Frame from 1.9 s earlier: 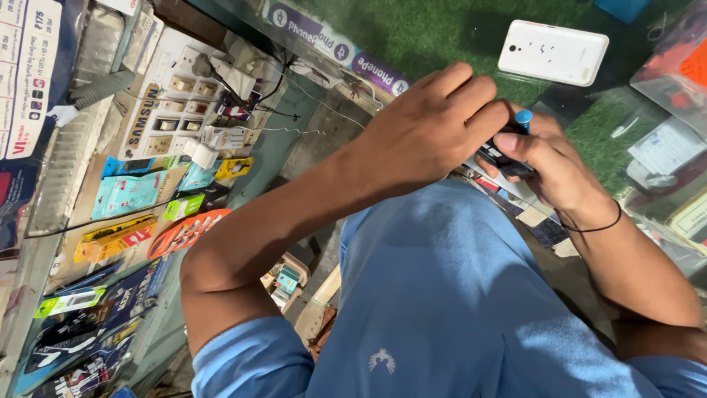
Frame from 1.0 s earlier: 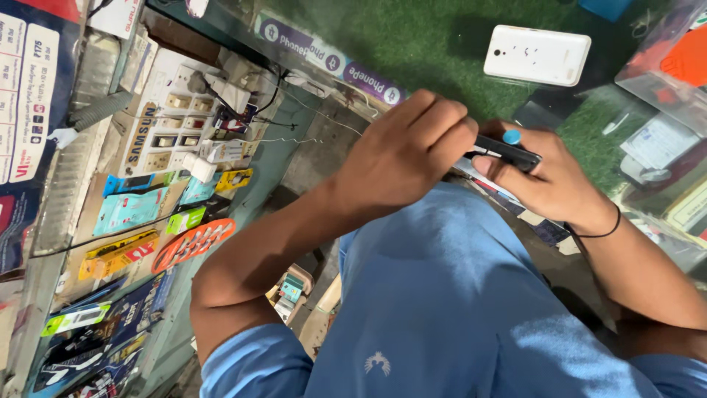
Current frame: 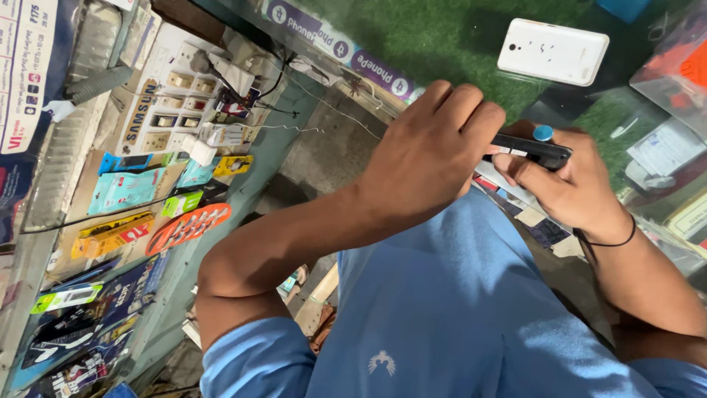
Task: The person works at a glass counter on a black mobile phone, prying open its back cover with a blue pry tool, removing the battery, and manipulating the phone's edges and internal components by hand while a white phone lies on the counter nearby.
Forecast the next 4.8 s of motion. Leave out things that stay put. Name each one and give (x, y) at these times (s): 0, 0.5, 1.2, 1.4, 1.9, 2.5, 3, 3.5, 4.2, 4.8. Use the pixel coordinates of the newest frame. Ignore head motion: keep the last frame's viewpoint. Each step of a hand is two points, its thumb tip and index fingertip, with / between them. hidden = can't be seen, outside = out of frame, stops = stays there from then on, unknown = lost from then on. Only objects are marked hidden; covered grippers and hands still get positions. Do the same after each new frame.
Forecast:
black mobile phone: (504, 145) (509, 146) (521, 170) (520, 180) (521, 187) (508, 173) (510, 178) (524, 185) (493, 144) (479, 144)
blue screwdriver-like pry tool: (542, 134) (534, 113) (563, 174) (566, 194) (565, 206) (564, 201) (564, 205) (561, 196) (562, 162) (535, 171)
left hand: (472, 140)/(483, 130) (482, 131)/(487, 108) (481, 173)/(504, 153) (479, 176)/(498, 166) (480, 171)/(501, 165) (482, 188)/(502, 180) (485, 186)/(504, 180) (495, 183)/(516, 179) (468, 139)/(441, 90) (472, 139)/(452, 118)
right hand: (504, 162)/(497, 158) (507, 161)/(495, 156) (503, 175)/(505, 158) (509, 183)/(509, 153) (518, 181)/(509, 139) (513, 185)/(506, 144) (512, 184)/(504, 144) (499, 184)/(507, 158) (494, 162)/(495, 148) (530, 184)/(488, 132)

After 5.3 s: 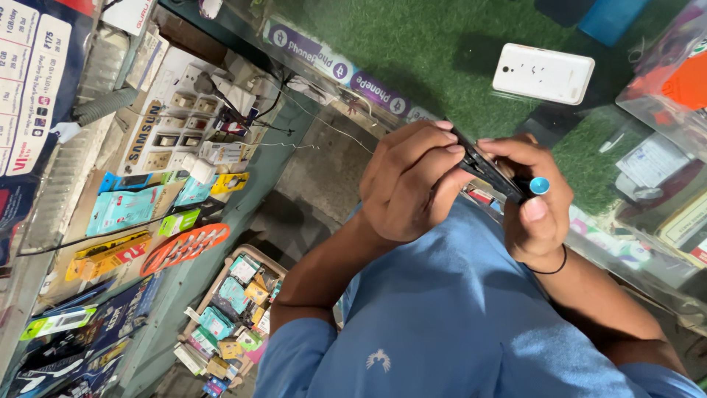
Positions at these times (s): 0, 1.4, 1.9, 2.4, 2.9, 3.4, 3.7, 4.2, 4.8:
black mobile phone: (482, 166) (439, 133) (437, 150) (453, 170) (457, 162) (469, 159) (472, 162) (476, 170) (478, 182)
blue screwdriver-like pry tool: (539, 186) (488, 103) (475, 106) (464, 87) stops
left hand: (469, 160)/(456, 150) (391, 120)/(465, 88) (400, 109)/(470, 98) (442, 126)/(486, 131) (445, 135)/(490, 121) (446, 159)/(491, 127) (452, 174)/(488, 129) (453, 191)/(489, 137) (459, 200)/(499, 158)
right hand: (534, 200)/(494, 151) (490, 115)/(493, 89) (481, 118)/(487, 101) (461, 164)/(491, 119) (463, 173)/(500, 119) (462, 190)/(512, 133) (467, 200)/(512, 156) (470, 206)/(521, 167) (471, 210)/(499, 179)

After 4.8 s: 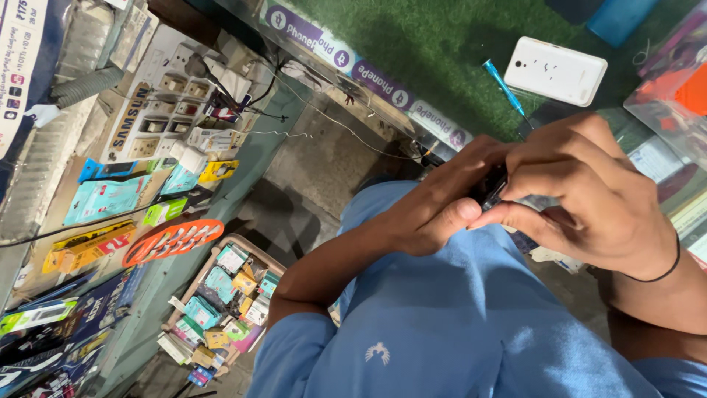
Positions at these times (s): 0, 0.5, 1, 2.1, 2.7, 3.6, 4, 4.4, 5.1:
black mobile phone: (493, 186) (495, 187) (490, 187) (494, 186) (493, 186) (494, 165) (486, 198) (485, 195) (495, 193)
left hand: (475, 205)/(513, 160) (483, 209)/(515, 155) (479, 207)/(510, 156) (492, 204)/(510, 147) (491, 202)/(509, 164) (474, 178)/(507, 145) (448, 186)/(525, 174) (455, 196)/(517, 156) (472, 204)/(516, 159)
right hand: (484, 214)/(518, 184) (486, 215)/(510, 190) (482, 215)/(503, 187) (489, 234)/(511, 210) (490, 215)/(515, 177) (507, 232)/(558, 196) (539, 196)/(596, 163) (488, 210)/(517, 172) (498, 207)/(529, 178)

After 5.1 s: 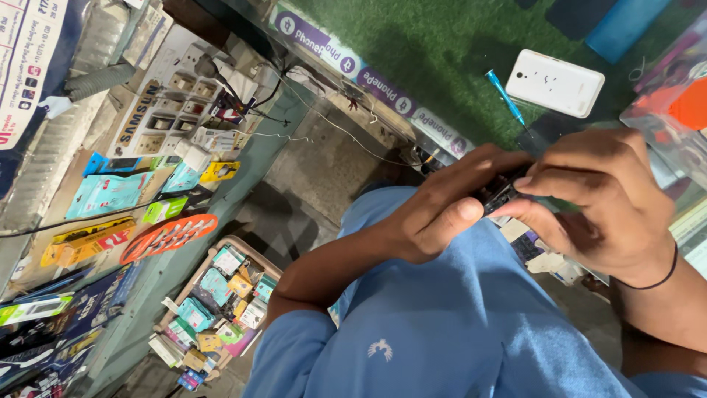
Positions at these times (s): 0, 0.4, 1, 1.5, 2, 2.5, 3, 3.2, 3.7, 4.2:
black mobile phone: (497, 193) (484, 190) (480, 196) (477, 203) (476, 204) (466, 170) (460, 165) (461, 164) (472, 187) (475, 166)
left hand: (476, 203)/(518, 161) (461, 191)/(504, 143) (479, 171)/(509, 142) (463, 159)/(515, 176) (461, 157)/(514, 191) (447, 135)/(475, 104) (445, 142)/(453, 98) (452, 153)/(443, 100) (477, 153)/(479, 120) (494, 164)/(493, 138)
right hand: (499, 207)/(530, 179) (490, 202)/(510, 158) (498, 191)/(514, 139) (491, 207)/(524, 159) (488, 213)/(530, 171) (467, 233)/(488, 199) (471, 230)/(482, 202) (473, 226)/(482, 200) (482, 254)/(479, 263) (477, 267)/(468, 267)

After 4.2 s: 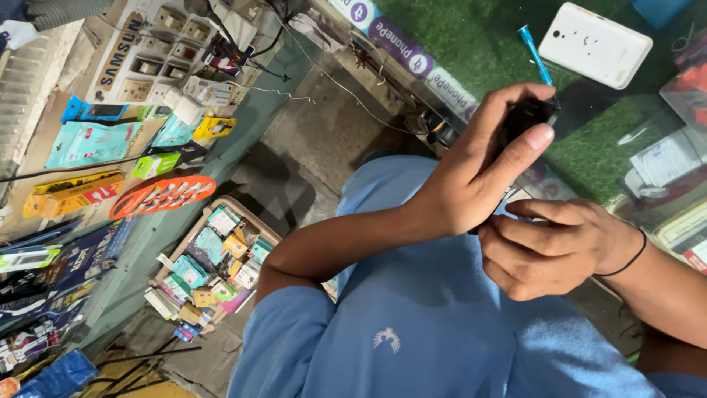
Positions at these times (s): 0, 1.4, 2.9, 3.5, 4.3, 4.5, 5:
black mobile phone: (514, 138) (516, 156) (517, 163) (469, 107) (465, 110) (464, 112) (464, 116)
left hand: (539, 137)/(540, 105) (540, 132)/(545, 104) (553, 146)/(559, 107) (450, 51)/(462, 23) (450, 63)/(443, 22) (448, 68)/(436, 26) (454, 84)/(431, 34)
right hand: (500, 253)/(489, 253) (494, 241)/(477, 247) (511, 227)/(504, 234) (476, 178)/(494, 151) (479, 179)/(490, 150) (477, 178)/(491, 139) (483, 178)/(491, 139)

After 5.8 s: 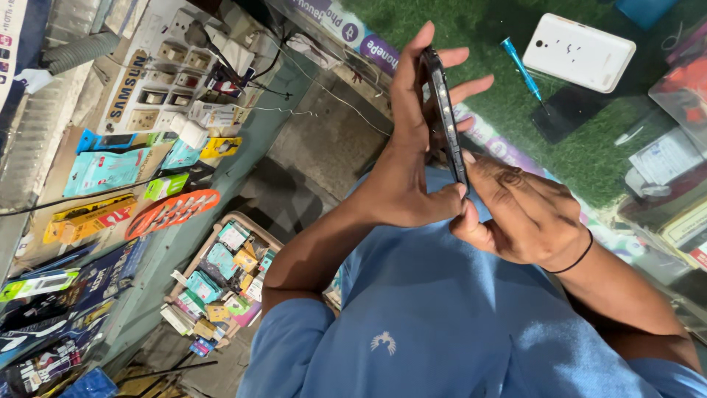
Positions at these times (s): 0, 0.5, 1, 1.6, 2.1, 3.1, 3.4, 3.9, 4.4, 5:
black mobile phone: (445, 119) (445, 121) (444, 121) (441, 119) (441, 114) (442, 110) (442, 112) (436, 113) (435, 110) (436, 105)
left hand: (461, 188)/(416, 42) (459, 189)/(415, 42) (459, 185)/(411, 41) (456, 184)/(414, 41) (457, 172)/(416, 41) (464, 181)/(416, 38) (462, 167)/(417, 42) stops
right hand: (468, 190)/(473, 159) (467, 187)/(473, 155) (466, 184)/(473, 153) (462, 187)/(469, 154) (453, 186)/(468, 152) (460, 180)/(469, 148) (462, 180)/(470, 150) (456, 178)/(465, 153) (456, 180)/(461, 153) (457, 172)/(462, 149)

